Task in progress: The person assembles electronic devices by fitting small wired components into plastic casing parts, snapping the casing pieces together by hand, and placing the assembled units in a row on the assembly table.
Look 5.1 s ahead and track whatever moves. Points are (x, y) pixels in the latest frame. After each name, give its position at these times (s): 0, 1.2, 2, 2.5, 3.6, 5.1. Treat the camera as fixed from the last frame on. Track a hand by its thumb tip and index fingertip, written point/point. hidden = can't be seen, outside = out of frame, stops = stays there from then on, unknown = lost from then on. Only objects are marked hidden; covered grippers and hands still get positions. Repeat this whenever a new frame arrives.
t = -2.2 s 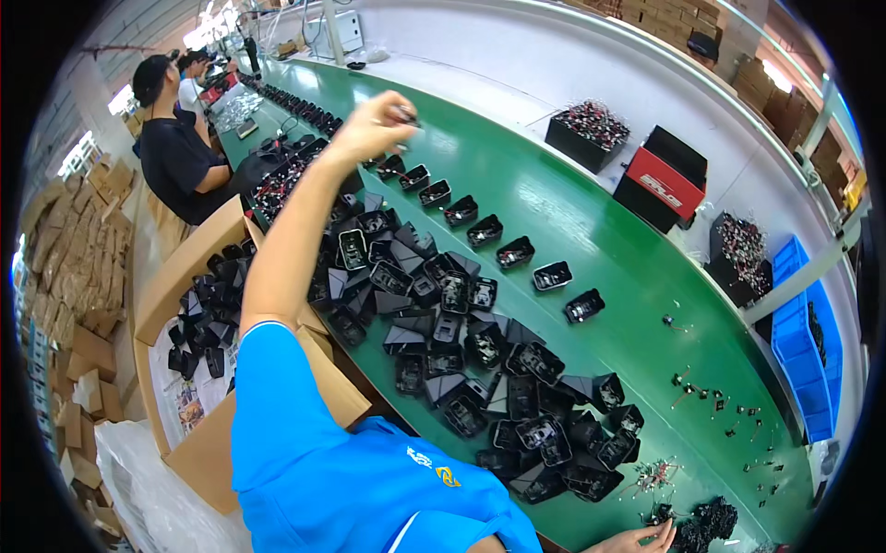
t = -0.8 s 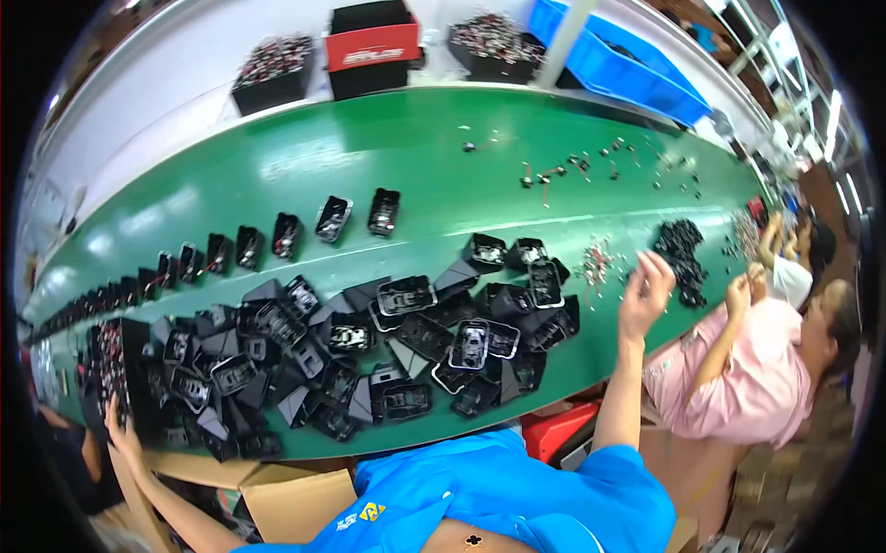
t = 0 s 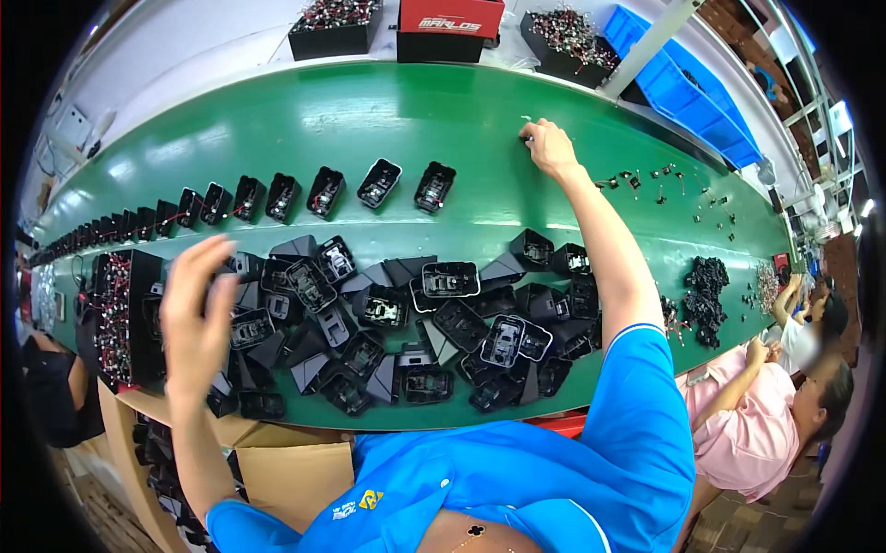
black plastic casing: (450, 279) (394, 290) (363, 314) (367, 307) (441, 339) (468, 184)
black plastic casing: (310, 282) (310, 282) (310, 282) (310, 282) (310, 282) (342, 258)
small wired component: (526, 135) (533, 161) (532, 149) hidden (436, 340) hidden
left hand: (229, 286)/(231, 250) (393, 277)/(431, 261) (372, 306)/(388, 282) (371, 294)/(395, 253) (418, 331)/(437, 276) (339, 252)/(349, 229)
right hand: (528, 144)/(524, 139) (533, 167)/(532, 165) (537, 156)/(537, 150) (497, 353)/(508, 357) (447, 348)/(445, 347) (468, 208)/(474, 190)

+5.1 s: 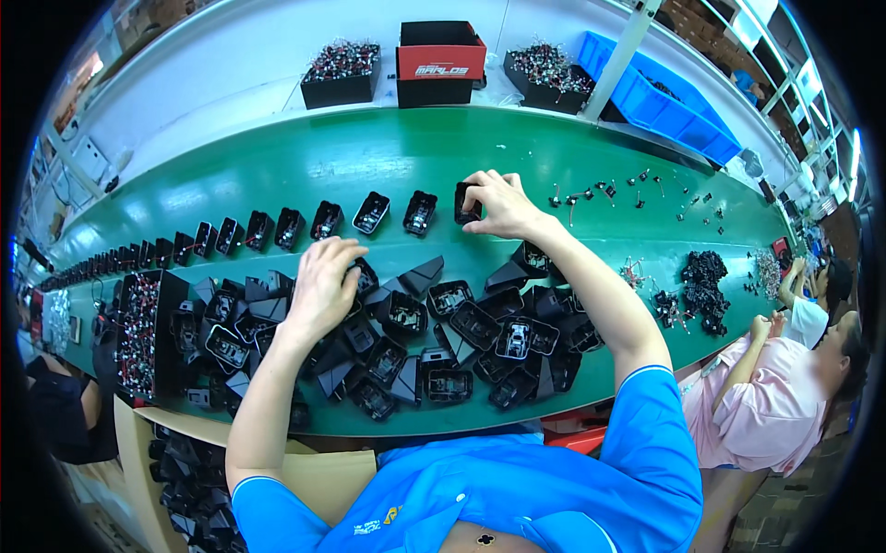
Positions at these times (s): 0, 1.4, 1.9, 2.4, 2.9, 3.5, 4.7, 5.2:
black plastic casing: (468, 202) (377, 255) stops
black plastic casing: (359, 278) (349, 261) (310, 298) (314, 298) (318, 297) (321, 301) (361, 322) (384, 323)
small wired component: (555, 200) (550, 200) (554, 203) (552, 206) (552, 208) (553, 200) (365, 394) (376, 387)
left hand: (357, 271)/(365, 249) (340, 257)/(347, 251) (310, 302)/(320, 292) (314, 304)/(323, 294) (320, 303)/(329, 292) (326, 306)/(338, 296) (364, 329)/(391, 326) (377, 323)/(394, 324)
right hand: (470, 229)/(475, 213) (560, 201)/(556, 190) (561, 207)/(560, 198) (561, 206)/(561, 203) (561, 211)/(561, 208) (561, 205)/(562, 201) (399, 385)/(393, 379) (405, 382)/(399, 376)

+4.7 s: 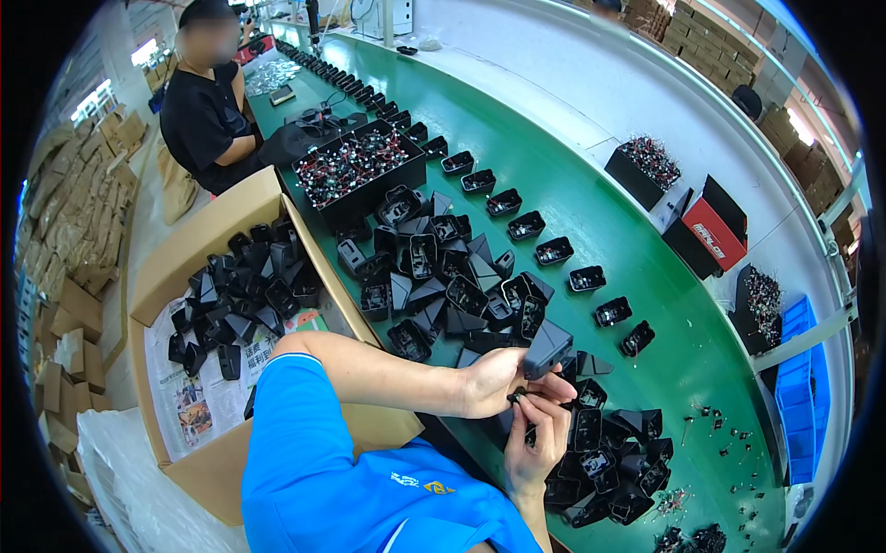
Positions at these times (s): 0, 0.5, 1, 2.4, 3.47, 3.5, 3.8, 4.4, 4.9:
black plastic casing: (547, 350) (560, 366) (567, 371) (570, 370) (578, 376) (579, 379) (589, 401) (580, 382) (582, 387)
left hand: (542, 355)/(560, 373) (556, 362)/(562, 374) (564, 367)/(557, 375) (563, 350)/(586, 340) (569, 391)/(588, 353) (568, 393)/(588, 353) (567, 407)/(593, 376) (561, 376)/(577, 369) (564, 383)/(572, 385)
right hand: (516, 410)/(522, 404) (522, 413)/(529, 406) (519, 419)/(527, 411) (549, 399)/(558, 392) (559, 402)/(564, 402) (560, 403)/(566, 404) (574, 410)/(581, 404) (541, 415)/(562, 402) (552, 421)/(573, 410)

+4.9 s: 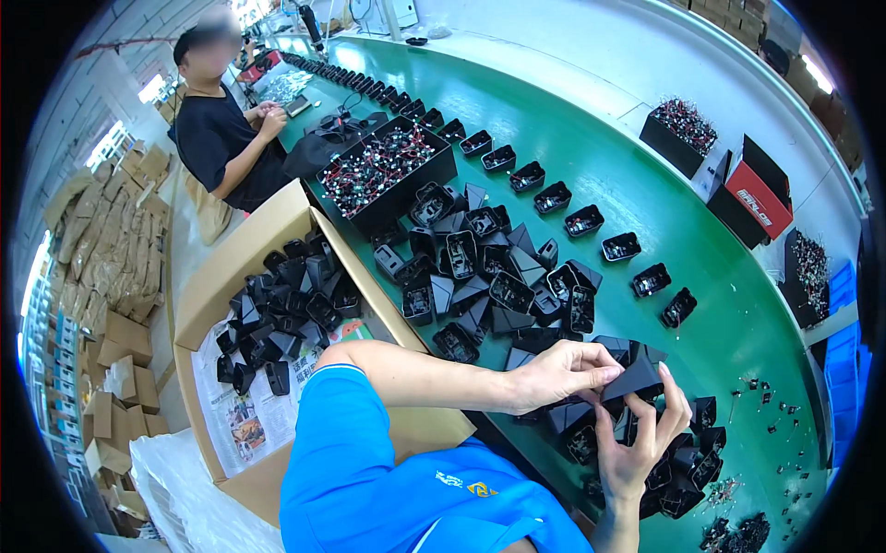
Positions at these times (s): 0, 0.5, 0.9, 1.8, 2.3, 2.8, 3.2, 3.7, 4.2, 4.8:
black plastic casing: (633, 379) (631, 384) (632, 387) (631, 391) (635, 392) (713, 330) (696, 328) (694, 326) stops
black plastic casing: hidden hidden hidden hidden hidden (618, 371) (618, 371) (612, 372) (612, 320) (621, 286)
small wired component: hidden hidden hidden hidden hidden (735, 390) (735, 390) (735, 390) (729, 383) (720, 373)
left hand: (614, 377)/(623, 377) (612, 385)/(611, 385) (611, 388)/(612, 386) (612, 389)/(611, 389) (608, 382)/(605, 378) (585, 347)/(598, 332) (601, 374)/(629, 357) (585, 374)/(613, 366) (609, 289)/(623, 317) (603, 286)/(623, 261)

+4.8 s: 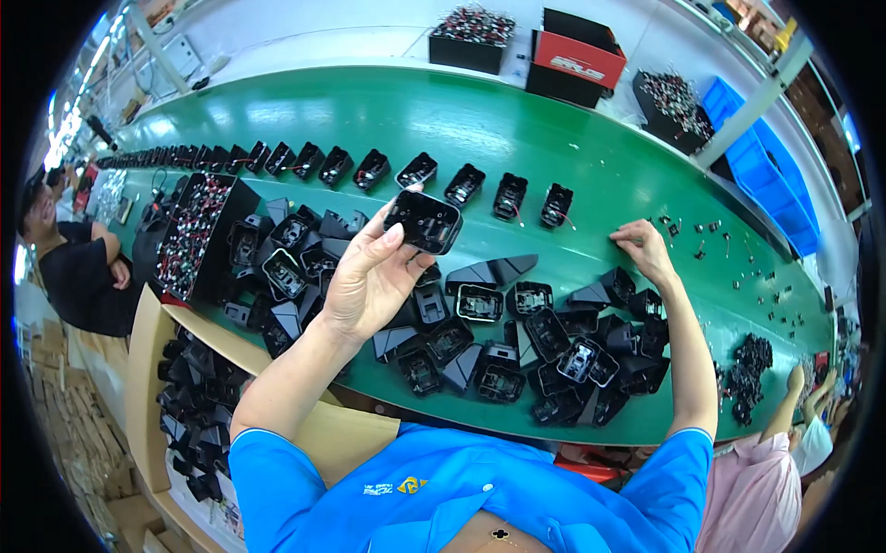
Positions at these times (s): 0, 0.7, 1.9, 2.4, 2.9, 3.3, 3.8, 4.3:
black plastic casing: (424, 221) (426, 264) (498, 314) (497, 318) (526, 333) (543, 335) (522, 342) (523, 330)
small wired component: (615, 238) (626, 229) (495, 344) hidden hidden hidden hidden hidden
left hand: (399, 234)/(417, 195) (423, 232)/(453, 222) (503, 314)/(519, 279) (491, 315)/(513, 279) (513, 357)/(526, 289) (511, 363)/(528, 310) (511, 331)/(534, 312) (492, 330)/(510, 328)
right hand: (622, 246)/(616, 242) (631, 242)/(632, 236) (506, 353)/(509, 352) (496, 354)/(501, 349) (509, 352)/(517, 344) (530, 353)/(536, 334) (541, 341)/(539, 323) (493, 369)/(517, 346)

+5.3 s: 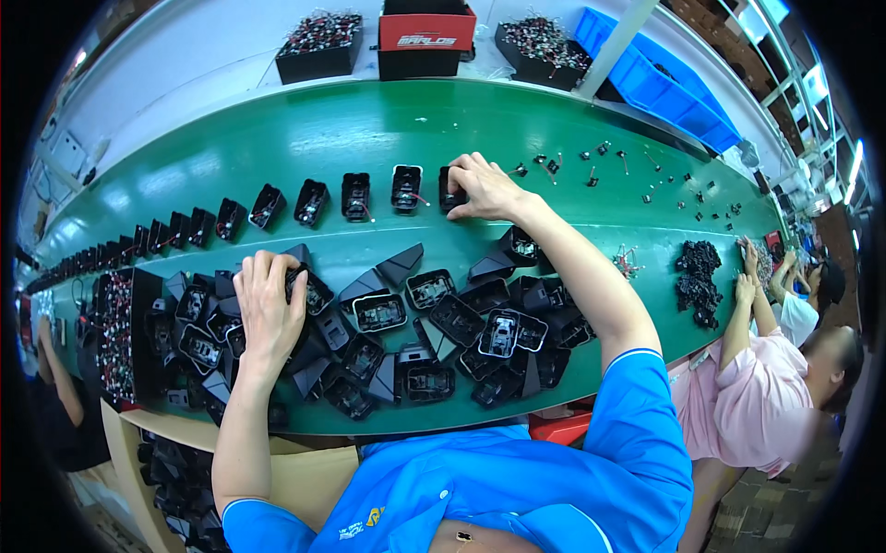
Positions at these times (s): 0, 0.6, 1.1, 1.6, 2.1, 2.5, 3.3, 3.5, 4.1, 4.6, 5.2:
black plastic casing: (309, 289) (313, 291) (298, 276) (317, 306) (359, 318) (380, 329) (432, 316) (437, 335) (437, 322) (495, 181) (482, 190)
small wired component: (521, 170) (528, 174) (525, 206) (488, 335) (414, 347) hidden hidden hidden hidden hidden hidden
left hand: (300, 281)/(295, 266) (302, 291)/(295, 273) (282, 293)/(289, 265) (296, 305)/(329, 269) (356, 326)/(368, 276) (360, 326)/(372, 276) (433, 351)/(419, 282) (433, 372)/(419, 294) (417, 367)/(410, 306) (318, 292)/(313, 259) (287, 284)/(288, 266)
right hand: (455, 215)/(459, 192) (533, 181)/(528, 175) (530, 222)/(531, 214) (490, 349)/(500, 334) (421, 375)/(427, 368) (393, 351)/(392, 348) (434, 339)/(448, 341) (432, 345)/(440, 325) (432, 358)/(436, 347) (490, 212)/(497, 192) (484, 213)/(488, 194)

